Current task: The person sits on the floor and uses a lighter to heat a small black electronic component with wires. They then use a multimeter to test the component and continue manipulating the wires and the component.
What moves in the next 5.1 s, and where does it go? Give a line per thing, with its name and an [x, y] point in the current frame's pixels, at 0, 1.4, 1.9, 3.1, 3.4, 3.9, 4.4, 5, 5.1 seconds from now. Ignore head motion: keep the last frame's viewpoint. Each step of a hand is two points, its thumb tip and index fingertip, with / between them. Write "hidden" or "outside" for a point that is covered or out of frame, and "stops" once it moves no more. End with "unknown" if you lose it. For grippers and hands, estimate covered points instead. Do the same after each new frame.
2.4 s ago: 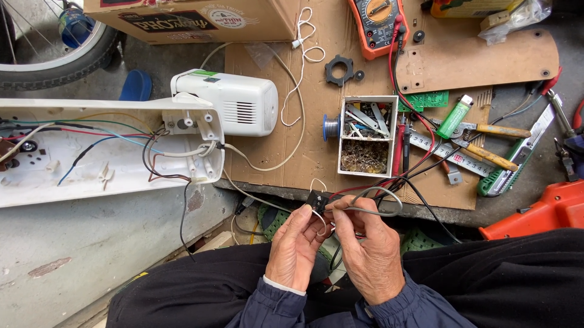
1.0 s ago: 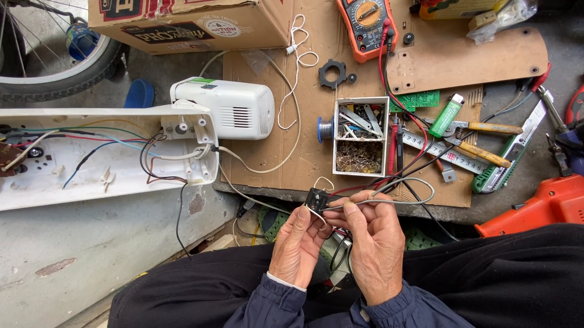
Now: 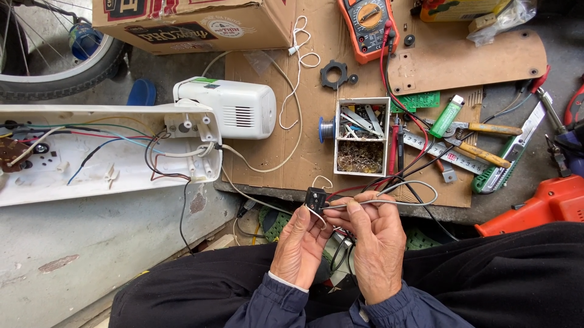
small black component with white cord: [315, 200] [317, 199] [316, 198] [317, 202] [315, 209] [321, 213] stops
looped grey wire: [408, 203] [397, 214] [403, 214] [408, 256] [404, 252] [418, 237] [406, 251] [419, 238] [416, 245]
left hand: [303, 211]/[314, 203] [309, 212]/[312, 204] [306, 210]/[315, 201] [307, 215]/[320, 203] [307, 222]/[312, 220] [307, 221]/[315, 219] [307, 220]/[317, 216] [307, 218]/[321, 214] [307, 219]/[321, 219]
right hand: [352, 203]/[357, 201] [343, 209]/[344, 206] [347, 207]/[347, 207] [349, 232]/[350, 228] [344, 234]/[343, 232] [352, 233]/[354, 233] [341, 239]/[341, 236] [351, 236]/[355, 234] [349, 238]/[351, 238]

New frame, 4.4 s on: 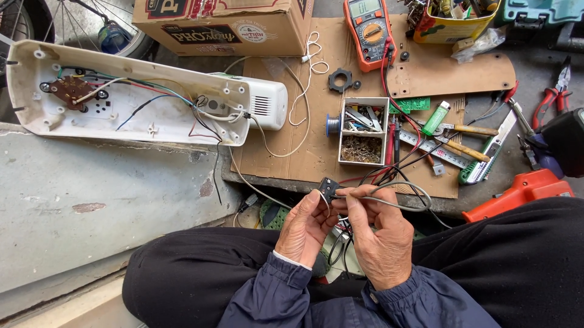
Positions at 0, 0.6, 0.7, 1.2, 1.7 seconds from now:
small black component with white cord: [328, 190] [330, 192] [329, 191] [325, 191] [234, 176]
looped grey wire: [406, 208] [417, 195] [414, 201] [430, 220] outside
left hand: [315, 195]/[323, 194] [315, 195]/[327, 194] [315, 195]/[327, 197] [311, 196]/[323, 196] [213, 189]/[238, 180]
right hand: [350, 200]/[350, 198] [359, 197]/[362, 196] [357, 199]/[358, 199] [365, 205]/[362, 198] outside

